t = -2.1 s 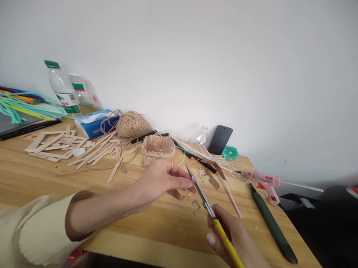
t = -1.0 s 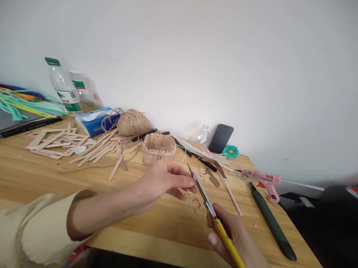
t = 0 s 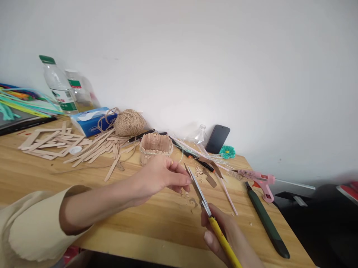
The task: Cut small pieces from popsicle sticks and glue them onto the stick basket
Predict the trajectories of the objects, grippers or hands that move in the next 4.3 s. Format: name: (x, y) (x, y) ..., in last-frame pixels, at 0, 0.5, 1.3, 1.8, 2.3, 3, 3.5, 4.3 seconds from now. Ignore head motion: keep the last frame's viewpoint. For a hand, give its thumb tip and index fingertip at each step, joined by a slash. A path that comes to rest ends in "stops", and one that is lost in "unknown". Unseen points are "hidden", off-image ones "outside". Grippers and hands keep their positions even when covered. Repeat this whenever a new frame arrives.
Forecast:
right hand: (201, 227)/(206, 230) (201, 227)/(207, 230) (201, 227)/(209, 231) (197, 226)/(212, 234) (195, 225)/(210, 240) (207, 232)/(200, 233) (205, 230)/(194, 229) (196, 226)/(199, 235)

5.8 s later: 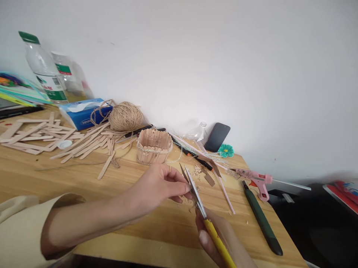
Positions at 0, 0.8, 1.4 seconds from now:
scissors with yellow and red handles: (205, 219) (216, 212) (232, 208)
left hand: (192, 188)/(190, 192) (192, 189)/(189, 194) (161, 195)/(162, 201)
right hand: (194, 228)/(202, 237) (210, 213)/(221, 251) (227, 208)/(227, 232)

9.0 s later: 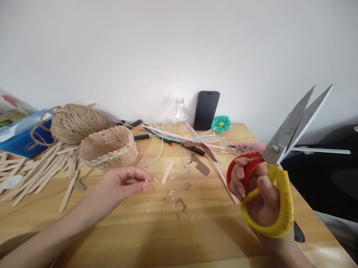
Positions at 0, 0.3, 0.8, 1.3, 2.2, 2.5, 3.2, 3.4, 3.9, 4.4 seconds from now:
scissors with yellow and red handles: (270, 165) (260, 176) (230, 200) (199, 191) (162, 190) (172, 178) (164, 197) (164, 192) (173, 180) (174, 180)
small popsicle stick piece: (153, 181) (143, 187) (139, 184) (142, 195) (140, 207) (140, 197) (142, 207) (140, 211) (145, 208) (146, 207)
left hand: (150, 183)/(150, 183) (145, 190)/(142, 189) (141, 189)/(140, 183) (141, 201)/(140, 195) (141, 210)/(143, 202) (140, 202)/(142, 196) (137, 208)/(145, 210) (136, 207)/(142, 207) (144, 206)/(144, 210) (143, 206)/(145, 207)
right hand: (255, 176)/(244, 170) (230, 187)/(231, 178) (227, 226)/(216, 218) (174, 211)/(175, 204) (135, 206)/(149, 197) (148, 193)/(159, 186) (164, 203)/(166, 200) (165, 199)/(167, 197) (170, 186)/(172, 180) (170, 185)/(172, 178)

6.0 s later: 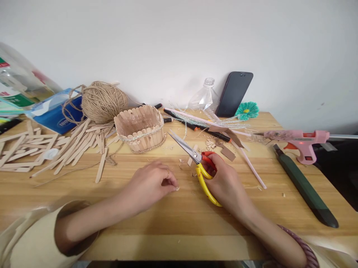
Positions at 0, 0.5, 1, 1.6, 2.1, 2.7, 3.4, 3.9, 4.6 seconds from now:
scissors with yellow and red handles: (200, 162) (204, 161) (207, 173) (215, 181) (207, 185) (208, 220) (200, 206) (199, 206) (203, 208)
small popsicle stick piece: (177, 188) (178, 176) (185, 181) (182, 194) (184, 212) (176, 176) (167, 174) stops
left hand: (173, 185)/(176, 190) (176, 179)/(180, 176) (184, 178)/(183, 178) (183, 194)/(183, 196) (184, 211)/(184, 215) (177, 177)/(176, 179) (170, 173)/(171, 177) (166, 172)/(169, 177) (169, 175)/(169, 175)
right hand: (199, 168)/(200, 164) (201, 166)/(202, 162) (186, 189)/(193, 182) (189, 204)/(199, 194) (182, 210)/(197, 199) (193, 262)/(198, 229) (181, 231)/(193, 214) (179, 225)/(193, 217) (180, 227)/(202, 221)

